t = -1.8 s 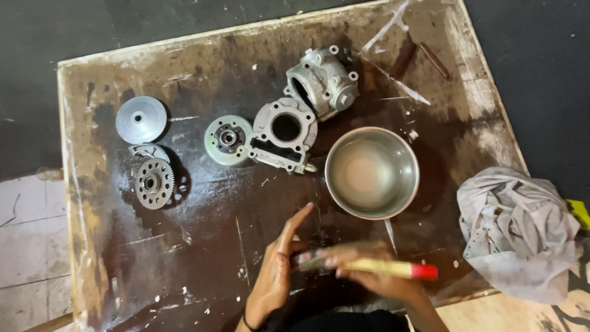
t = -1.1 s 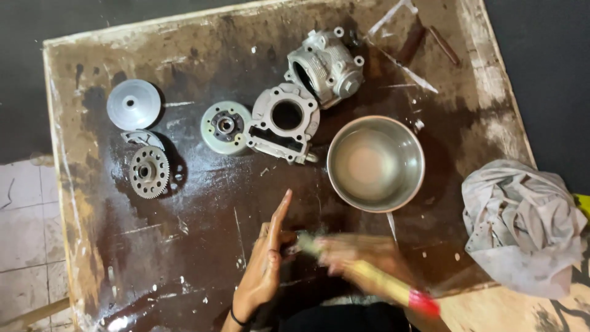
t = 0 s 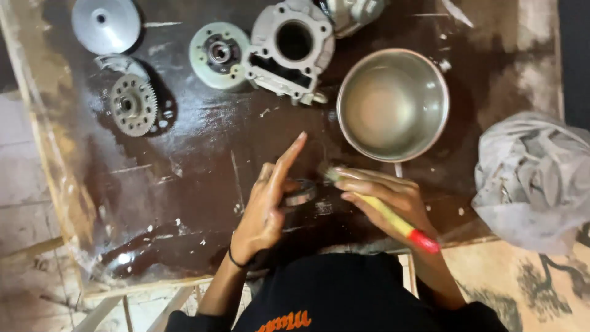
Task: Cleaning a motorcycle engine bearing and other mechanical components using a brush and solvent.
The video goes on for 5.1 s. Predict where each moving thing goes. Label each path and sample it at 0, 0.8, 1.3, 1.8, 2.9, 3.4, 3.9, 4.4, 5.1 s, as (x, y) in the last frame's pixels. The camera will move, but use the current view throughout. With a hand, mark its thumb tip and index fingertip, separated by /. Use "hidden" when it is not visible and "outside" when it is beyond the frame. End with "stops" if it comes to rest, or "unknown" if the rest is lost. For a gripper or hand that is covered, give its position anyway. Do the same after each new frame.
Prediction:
wooden paintbrush with red tip: (380, 209) (382, 220) (363, 222) (380, 223) (383, 224) (403, 225) (393, 224) (397, 212) (405, 210)
steel ball bearing: (297, 193) (282, 197) (284, 187) (277, 186) (294, 207) (290, 202) (289, 207) (277, 198) (289, 173)
left hand: (274, 210)/(299, 142) (231, 214)/(275, 150) (214, 167)/(275, 140) (217, 165)/(275, 145) (235, 186)/(307, 161) (216, 194)/(292, 161) (218, 201)/(293, 160) (195, 179)/(267, 147) (249, 188)/(286, 142)
right hand: (347, 213)/(343, 203) (340, 210)/(340, 201) (331, 230)/(332, 219) (337, 217)/(339, 206) (343, 220)/(341, 207) (350, 222)/(349, 210) (348, 228)/(349, 215) (355, 219)/(353, 207) (359, 212)/(356, 199)

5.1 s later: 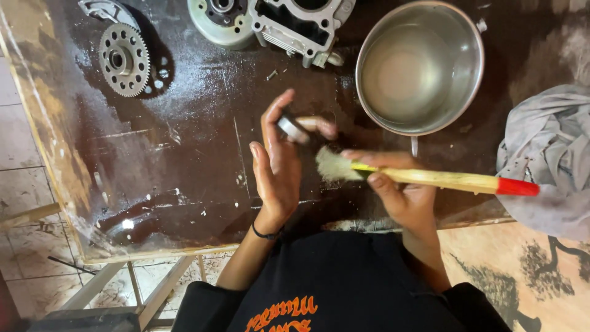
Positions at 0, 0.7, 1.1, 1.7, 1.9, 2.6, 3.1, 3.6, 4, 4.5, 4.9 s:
wooden paintbrush with red tip: (422, 177) (390, 236) (382, 212) (390, 231) (385, 191) (393, 194) (385, 194) (454, 86) (447, 190) (386, 185) (391, 173)
steel ball bearing: (294, 130) (313, 133) (309, 129) (307, 131) (294, 126) (301, 129) (298, 131) (288, 145) (302, 136) (287, 122) (305, 144)
left hand: (248, 145)/(292, 95) (268, 170)/(274, 90) (280, 178)/(267, 86) (273, 174)/(261, 83) (258, 173)/(242, 88) (268, 174)/(255, 89) (272, 179)/(257, 89) (251, 197)/(252, 100) (282, 181)/(275, 92) (274, 108)/(289, 93) (308, 151)/(299, 100)
right hand: (369, 178)/(367, 163) (340, 199)/(347, 192) (336, 185)/(343, 173) (345, 184)/(350, 174) (349, 173)/(354, 164) (350, 169)/(353, 158) (339, 168)/(347, 156) (432, 82)/(435, 74) (385, 156)/(393, 144) (337, 184)/(336, 171) (355, 172)/(353, 155)

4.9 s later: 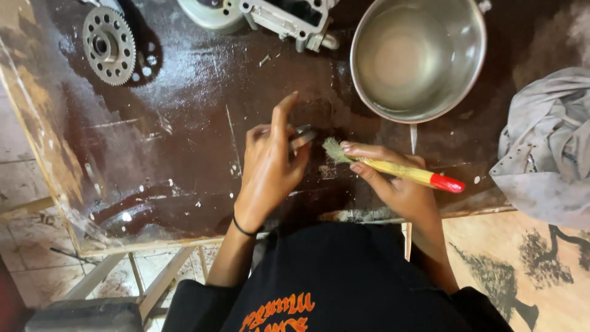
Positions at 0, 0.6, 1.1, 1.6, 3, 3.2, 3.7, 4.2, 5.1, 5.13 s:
wooden paintbrush with red tip: (389, 168) (321, 155) (362, 137) (387, 153) (360, 167) (361, 156) (382, 165) (360, 161) stops
steel ball bearing: (301, 138) (293, 128) (308, 123) (309, 125) (312, 131) (311, 130) (311, 133) (311, 128) (321, 130) (321, 130)
left hand: (305, 145)/(294, 93) (279, 128)/(277, 114) (303, 126)/(297, 111) (309, 132)/(300, 115) (307, 137)/(281, 108) (309, 135)/(283, 103) (307, 139)/(281, 104) (302, 136)/(268, 99) (321, 138)/(296, 102) (322, 138)/(296, 103)
right hand: (353, 166)/(351, 149) (293, 152)/(292, 136) (332, 132)/(333, 116) (361, 149)/(359, 127) (336, 154)/(335, 132) (341, 148)/(340, 127) (386, 165)/(373, 154) (357, 169)/(359, 152) (377, 182)/(377, 156) (377, 181)/(377, 156)

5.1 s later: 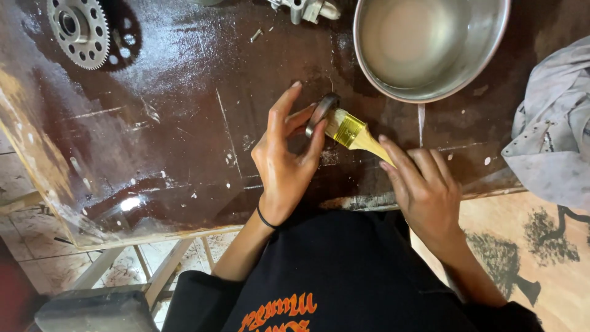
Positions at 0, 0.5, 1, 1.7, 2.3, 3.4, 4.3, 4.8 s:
wooden paintbrush with red tip: (367, 144) (354, 144) (353, 142) (357, 138) (358, 138) (333, 145) (344, 109) (327, 133)
steel ball bearing: (322, 115) (312, 116) (312, 116) (309, 113) (312, 113) (290, 118) (299, 74) (293, 94)
left hand: (323, 124)/(293, 85) (313, 123)/(280, 83) (316, 123)/(284, 82) (310, 120)/(275, 78) (314, 122)/(284, 80) (265, 118)/(274, 115) (314, 83)/(330, 10) (307, 104)/outside
right hand: (382, 168)/(383, 141) (371, 163)/(371, 146) (371, 159)/(363, 158) (367, 151)/(384, 145) (367, 147)/(383, 141) (341, 154)/(355, 140) (358, 128)/(367, 110) (346, 137)/(340, 135)

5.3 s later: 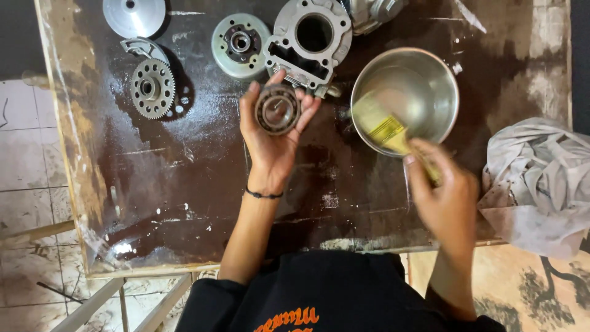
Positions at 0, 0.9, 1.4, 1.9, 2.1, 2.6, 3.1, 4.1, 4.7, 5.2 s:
wooden paintbrush with red tip: (398, 141) (359, 150) (357, 162) (352, 155) (345, 164) (338, 170) (336, 169) (338, 177) (338, 177) (336, 194)
steel ball bearing: (277, 109) (309, 128) (306, 129) (307, 128) (310, 129) (307, 141) (304, 139) (304, 146) (308, 147) (314, 158)
left hand: (250, 88)/(285, 73) (290, 110)/(319, 102) (290, 109)/(325, 105) (301, 108)/(325, 104) (308, 116)/(326, 113) (324, 128)/(301, 88) (319, 132)/(284, 85) (314, 139)/(289, 95) (318, 140)/(292, 93) (326, 154)/(305, 103)
right hand: (406, 161)/(407, 145) (377, 171)/(375, 149) (369, 185)/(366, 166) (366, 176)/(357, 153) (364, 182)/(354, 159) (350, 180)/(352, 163) (344, 185)/(349, 167) (343, 184)/(351, 178) (351, 183)/(342, 189) (345, 199)/(338, 202)

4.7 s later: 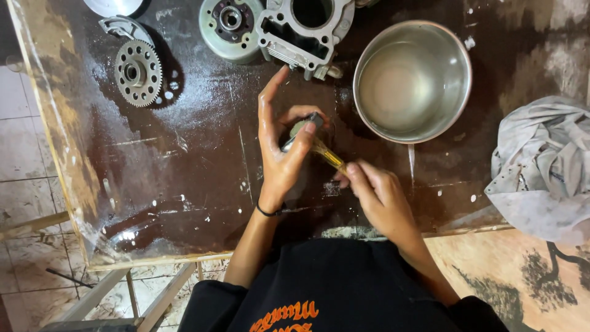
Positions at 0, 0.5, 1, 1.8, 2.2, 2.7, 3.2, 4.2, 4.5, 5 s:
wooden paintbrush with red tip: (336, 162) (334, 180) (332, 168) (339, 165) (344, 163) (345, 167) (344, 166) (324, 169) (337, 161) (347, 164)
steel ball bearing: (302, 132) (309, 144) (308, 141) (307, 141) (304, 137) (303, 138) (304, 137) (304, 127) (298, 128) (297, 134)
left hand: (313, 124)/(283, 73) (322, 140)/(298, 84) (320, 135)/(292, 84) (317, 135)/(291, 83) (313, 129)/(287, 81) (312, 128)/(289, 82) (309, 129)/(289, 87) (279, 110)/(321, 101) (261, 113)/(308, 105) (258, 109)/(319, 112)
right hand: (349, 169)/(341, 175) (344, 185)/(336, 188) (343, 179)/(350, 171) (349, 178)/(354, 168) (352, 173)/(360, 165) (349, 174)/(357, 163) (347, 178)/(356, 164) (338, 182)/(330, 153) (345, 177)/(336, 146) (349, 188)/(337, 156)

